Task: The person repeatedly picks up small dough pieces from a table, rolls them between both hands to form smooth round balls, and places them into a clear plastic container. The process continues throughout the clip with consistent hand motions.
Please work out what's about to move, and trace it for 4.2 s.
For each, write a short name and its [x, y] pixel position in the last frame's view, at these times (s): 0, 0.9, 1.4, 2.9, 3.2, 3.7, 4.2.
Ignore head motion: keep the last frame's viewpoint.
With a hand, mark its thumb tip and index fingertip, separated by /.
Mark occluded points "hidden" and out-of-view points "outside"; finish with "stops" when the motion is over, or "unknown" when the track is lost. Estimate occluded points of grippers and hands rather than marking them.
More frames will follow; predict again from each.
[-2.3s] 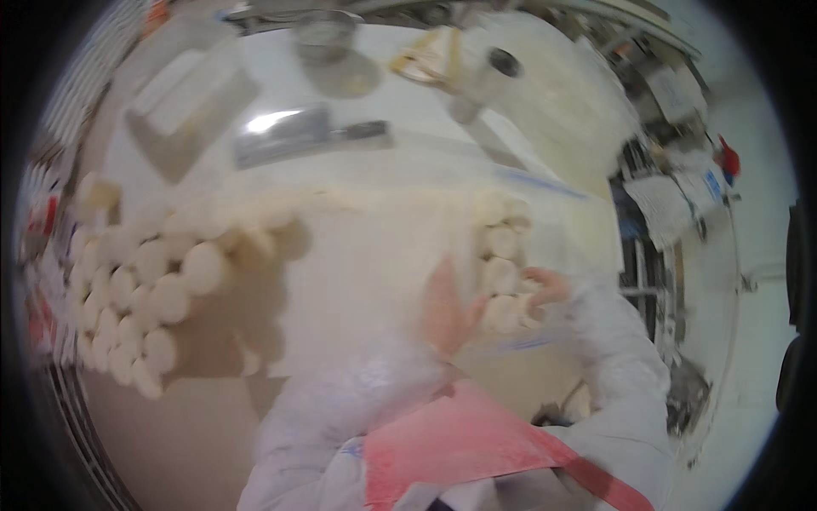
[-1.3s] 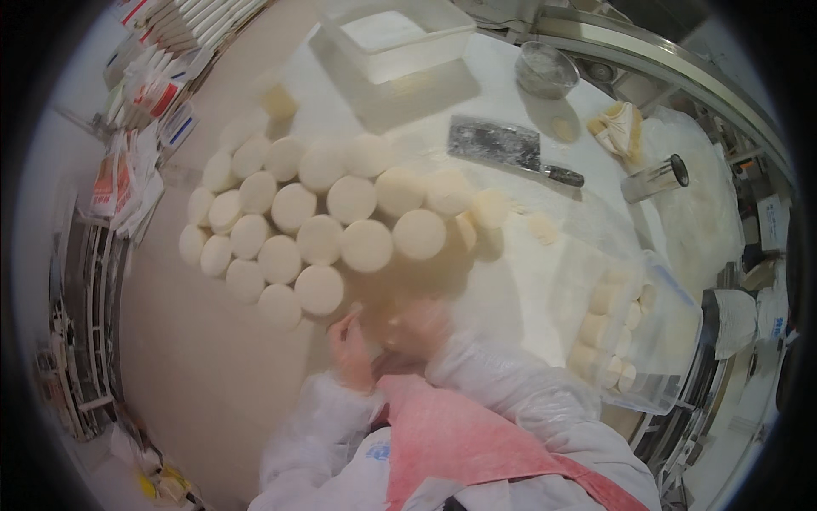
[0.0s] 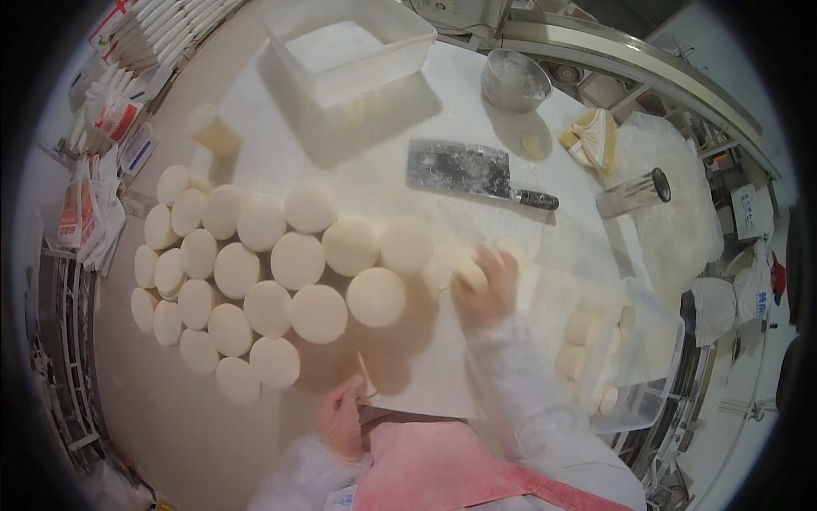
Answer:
stack of round dough wrappers: [471, 275] [603, 364] hidden [615, 380] stops
stack of round dough wrappers: [407, 243] [407, 243] [407, 243] [496, 359] [596, 402] [600, 347] hidden
left hand: [353, 394]/[357, 390] [576, 374]/[568, 337] [455, 360]/[432, 331] [437, 345]/[435, 328] [570, 417]/[582, 363] [582, 390]/[604, 360] [395, 348]/[372, 319]
right hand: [459, 267]/[474, 246] [607, 371]/[606, 349] [563, 292]/[547, 289] [473, 368]/[496, 339] [579, 410]/[593, 364] [602, 344]/[597, 335] [399, 302]/[393, 292]

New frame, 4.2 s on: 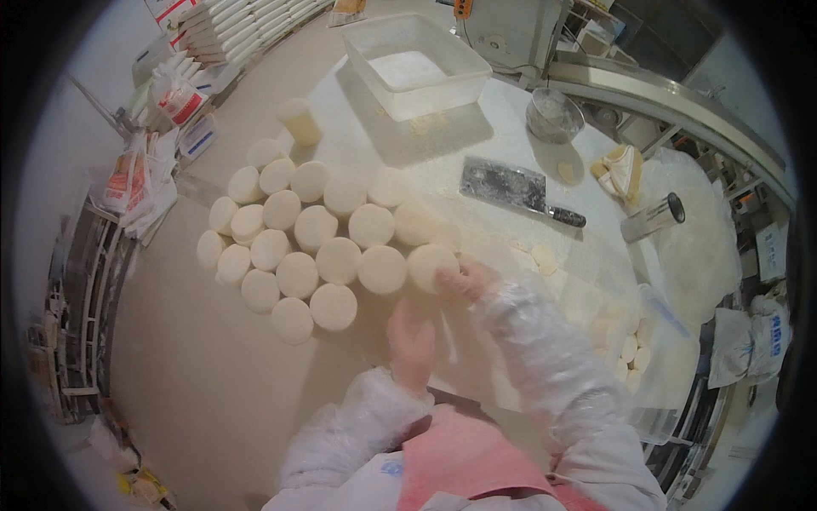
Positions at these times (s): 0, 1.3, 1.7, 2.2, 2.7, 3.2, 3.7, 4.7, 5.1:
stack of round dough wrappers: [433, 268] [523, 349] [673, 362] hidden hidden hidden hidden hidden hidden
stack of round dough wrappers: hidden [445, 237] [445, 237] [445, 237] [445, 237] [445, 237] [447, 240] [517, 278] [578, 361]
left hand: [429, 324]/[410, 298] [489, 326]/[491, 316] [594, 378]/[598, 337] [569, 383]/[570, 354] [460, 296]/[463, 289] [459, 299]/[463, 291] [452, 334]/[451, 329] [456, 331]/[459, 326] [532, 299]/[598, 308]
right hand: [437, 277]/[432, 273] [510, 360]/[536, 332] [677, 356]/[671, 348] [661, 328]/[660, 321] [476, 272]/[486, 280] [477, 256]/[482, 250] [440, 236]/[451, 225] [497, 282]/[531, 256] [538, 361]/[597, 346]

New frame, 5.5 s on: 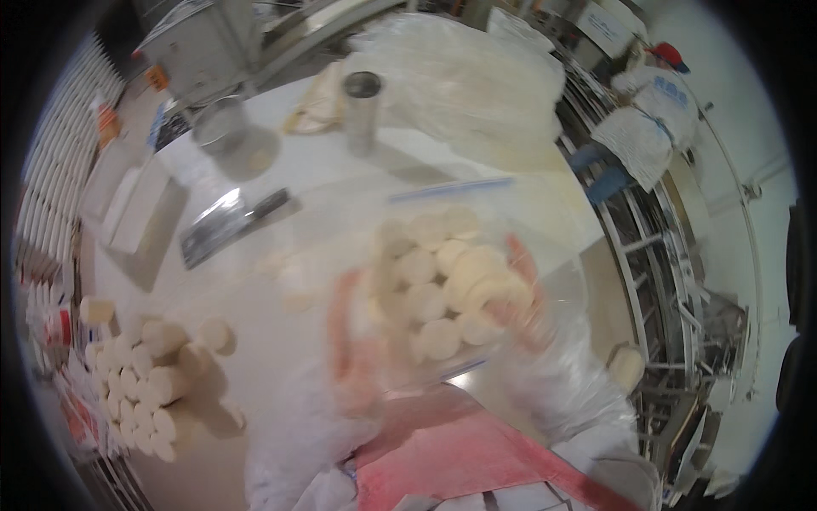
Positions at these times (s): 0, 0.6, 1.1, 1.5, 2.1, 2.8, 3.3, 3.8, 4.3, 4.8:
stack of round dough wrappers: [489, 287] [495, 308] hidden hidden hidden hidden hidden [505, 316] stops
stack of round dough wrappers: [214, 335] [214, 335] [214, 335] [238, 321] [201, 343] [204, 338] [234, 356] [518, 286] [494, 286] hidden
left hand: [351, 334]/[330, 277] [375, 327]/[338, 295] [267, 432]/[253, 421] [248, 427]/[236, 419] [231, 391]/[228, 380] [248, 412]/[251, 401] [230, 389]/[241, 381] [346, 342]/[319, 307] [384, 342]/[354, 314] [220, 385]/[208, 376]
right hand: [490, 297]/[503, 240] [507, 318]/[478, 301] [231, 324]/[230, 313] [246, 313]/[254, 303] [204, 343]/[203, 318] [222, 332]/[209, 314] [250, 362]/[242, 328] [524, 285]/[508, 265] [492, 285]/[486, 278] [189, 358]/[198, 353]

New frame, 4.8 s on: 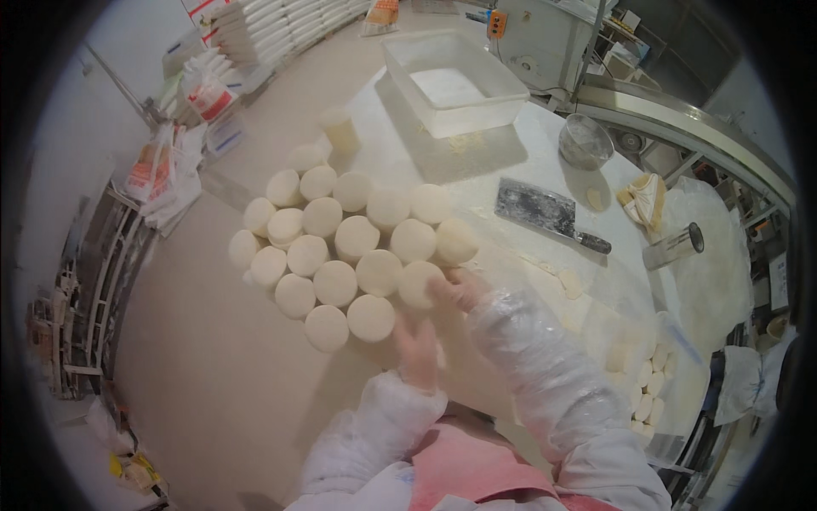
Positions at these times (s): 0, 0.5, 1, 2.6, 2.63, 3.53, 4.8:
stack of round dough wrappers: [420, 284] [474, 289] [568, 377] hidden hidden [661, 393] [661, 393]
stack of round dough wrappers: [456, 240] [456, 240] [456, 240] [526, 262] [516, 258] [691, 398] hidden
left hand: [429, 323]/[413, 303] [428, 378]/[432, 352] [547, 348]/[558, 340] [476, 347]/[478, 325] [477, 353]/[480, 332] [612, 390]/[611, 353] [401, 343]/[401, 329]
right hand: [430, 278]/[428, 277] [471, 299]/[495, 278] [552, 386]/[572, 350] [503, 263]/[521, 245] [500, 263]/[517, 244] [692, 391]/[686, 386] [449, 308]/[450, 304]

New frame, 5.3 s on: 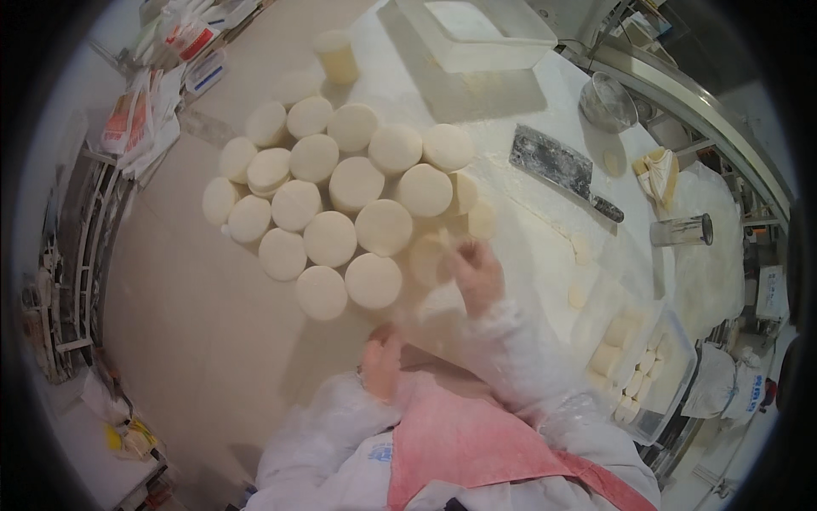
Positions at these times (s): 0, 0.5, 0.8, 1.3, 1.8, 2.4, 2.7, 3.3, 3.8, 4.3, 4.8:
stack of round dough wrappers: [431, 259] [430, 252] [449, 264] [463, 284] [444, 315] [508, 321] [579, 367] [667, 397] [617, 410] hidden hidden
stack of round dough wrappers: [373, 281] [373, 281] [373, 281] [373, 281] [373, 281] [373, 281] [373, 281] [373, 281] [373, 281] [373, 281] [404, 256]
left hand: [395, 336]/[402, 328] [425, 288]/[420, 266] [424, 337]/[425, 322] [416, 328]/[421, 317] [433, 305]/[443, 287] [491, 306]/[507, 289] [574, 350]/[584, 332] [623, 360]/[639, 337] [611, 361]/[627, 345] [531, 360]/[529, 338] [416, 303]/[406, 270]
right hand: [446, 261]/[450, 256] [426, 259]/[449, 224] [446, 290]/[452, 254] [462, 299]/[477, 261] [503, 239]/[503, 241] [550, 318]/[554, 303] [630, 359]/[637, 348] [661, 400]/[661, 379] [617, 415]/[616, 391] [668, 347]/[661, 341] [420, 265]/[436, 238]

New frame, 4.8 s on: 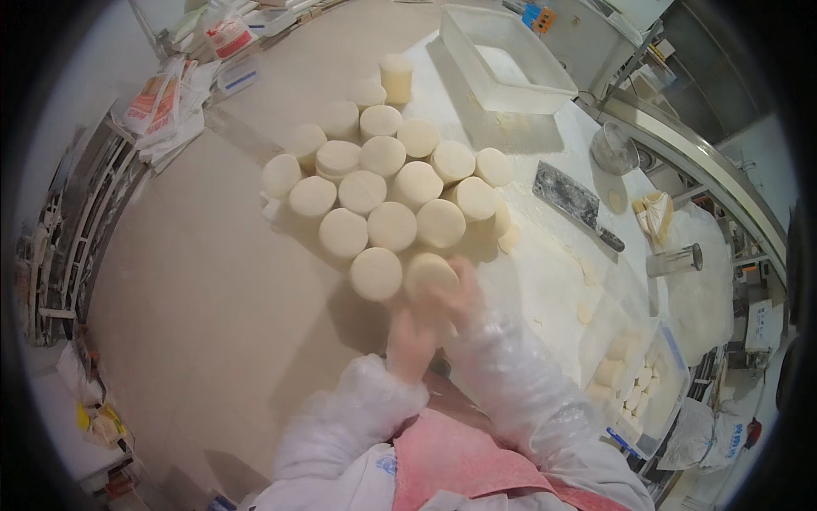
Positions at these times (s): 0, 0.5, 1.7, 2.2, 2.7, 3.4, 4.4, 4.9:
stack of round dough wrappers: [430, 278] [489, 309] hidden hidden hidden [646, 418] stops
stack of round dough wrappers: [440, 224] [440, 224] hidden [456, 209] [511, 261] [547, 307] [654, 350] [673, 407]
left hand: [430, 327]/[420, 296] [417, 353]/[422, 337] [610, 389]/[623, 358] [453, 256]/[444, 230] [455, 335]/[462, 312] [498, 310]/[501, 300] [607, 273]/[621, 272] [630, 374]/[645, 346]
right hand: [437, 290]/[450, 266] [469, 320]/[495, 289] [655, 404]/[656, 397] [452, 213]/[450, 225] [503, 264]/[521, 247] [524, 314]/[543, 283] [627, 355]/[661, 322] [674, 405]/[669, 399]

